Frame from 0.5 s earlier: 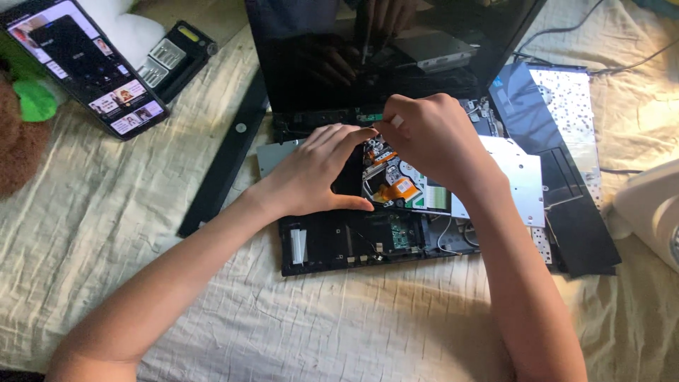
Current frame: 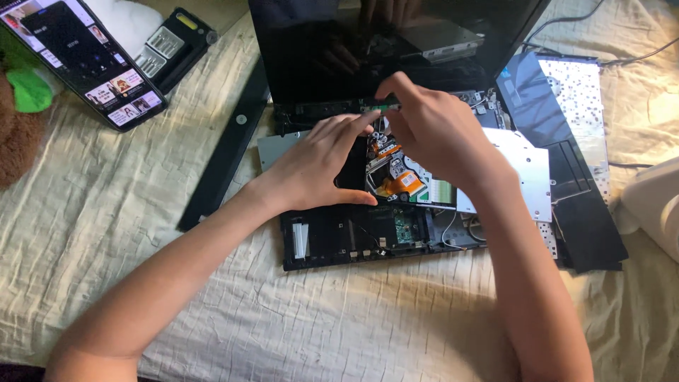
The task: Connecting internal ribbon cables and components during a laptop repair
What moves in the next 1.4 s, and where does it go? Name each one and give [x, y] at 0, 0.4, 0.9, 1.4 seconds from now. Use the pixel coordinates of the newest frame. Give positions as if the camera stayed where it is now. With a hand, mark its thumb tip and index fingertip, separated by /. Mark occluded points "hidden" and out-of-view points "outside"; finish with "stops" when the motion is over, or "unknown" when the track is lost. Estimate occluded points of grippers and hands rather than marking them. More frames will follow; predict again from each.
left hand: [377, 205]/[378, 113] [380, 192]/[372, 134] [377, 180]/[368, 135] [375, 176]/[373, 133]
right hand: [394, 114]/[385, 97] [386, 119]/[381, 106] [393, 124]/[382, 106] [391, 119]/[389, 111]

